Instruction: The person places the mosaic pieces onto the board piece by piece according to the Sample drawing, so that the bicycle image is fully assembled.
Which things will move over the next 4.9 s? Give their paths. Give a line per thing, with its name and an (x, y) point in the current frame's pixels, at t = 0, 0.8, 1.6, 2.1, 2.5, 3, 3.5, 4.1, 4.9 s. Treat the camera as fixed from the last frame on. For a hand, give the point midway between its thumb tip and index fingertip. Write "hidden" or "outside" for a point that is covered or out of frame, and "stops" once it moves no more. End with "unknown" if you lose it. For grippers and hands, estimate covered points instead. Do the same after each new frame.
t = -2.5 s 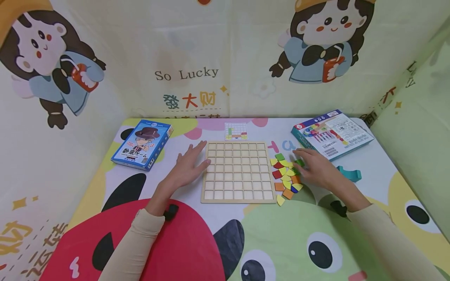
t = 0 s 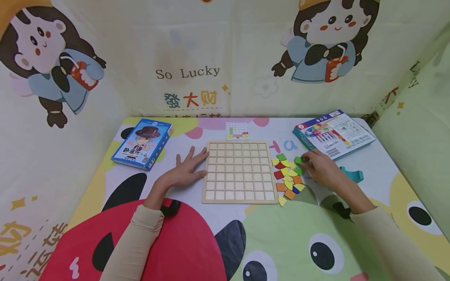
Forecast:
green square tile: (299, 160) (281, 159) (262, 158) (253, 158) (245, 160) (236, 160) (226, 159) (221, 159) (221, 160)
right hand: (302, 163) (284, 163) (265, 161) (255, 161) (247, 163) (238, 162) (227, 162) (222, 162) (221, 162)

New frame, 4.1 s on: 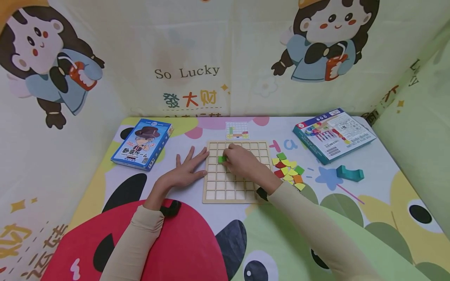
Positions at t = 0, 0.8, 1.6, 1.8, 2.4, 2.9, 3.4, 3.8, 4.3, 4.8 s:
right hand: (222, 162) (221, 162) (228, 159) (233, 157) (256, 153) (276, 151) (285, 155) stops

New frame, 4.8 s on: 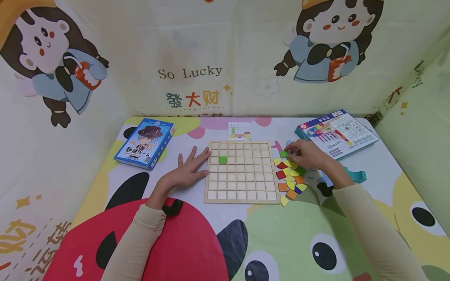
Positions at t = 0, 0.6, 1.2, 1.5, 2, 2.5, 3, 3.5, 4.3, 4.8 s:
green square tile: (283, 155) (284, 155) (283, 153) (278, 154) (263, 158) (249, 161) (238, 163) (229, 166) (223, 167) (223, 167)
right hand: (287, 156) (287, 156) (286, 155) (282, 156) (266, 161) (252, 163) (240, 166) (231, 169) (224, 171) (224, 171)

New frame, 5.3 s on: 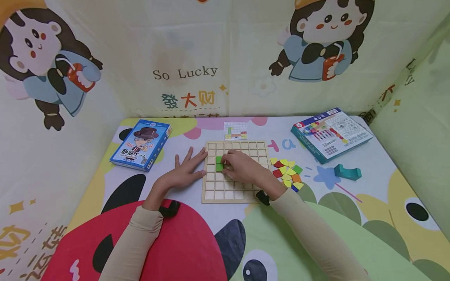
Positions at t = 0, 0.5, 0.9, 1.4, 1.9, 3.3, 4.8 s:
right hand: (221, 170) (222, 170) (231, 166) (245, 162) (258, 160) (289, 177) (290, 166)

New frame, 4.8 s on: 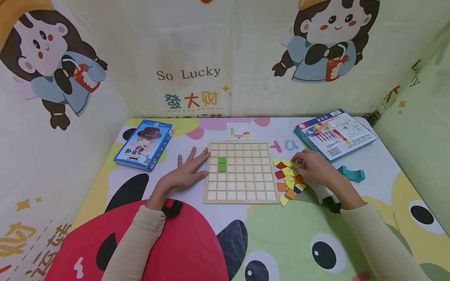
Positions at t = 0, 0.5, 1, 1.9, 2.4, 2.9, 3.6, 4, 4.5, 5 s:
yellow quarter-circle tile: (294, 165) (294, 162) (295, 161) (294, 160) (283, 158) (272, 159) (257, 160) (248, 160) (238, 159) (232, 158)
right hand: (293, 167) (294, 164) (294, 163) (293, 163) (282, 161) (271, 162) (255, 162) (247, 162) (236, 162) (230, 161)

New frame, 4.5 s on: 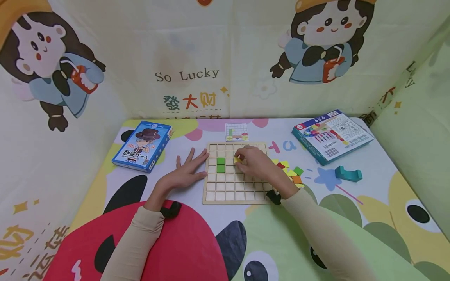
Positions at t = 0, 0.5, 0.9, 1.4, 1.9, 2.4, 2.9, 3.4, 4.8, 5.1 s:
right hand: (234, 163) (229, 162) (226, 163) (225, 163) (230, 161) (244, 159) (262, 162) (282, 166) (299, 173) (300, 172)

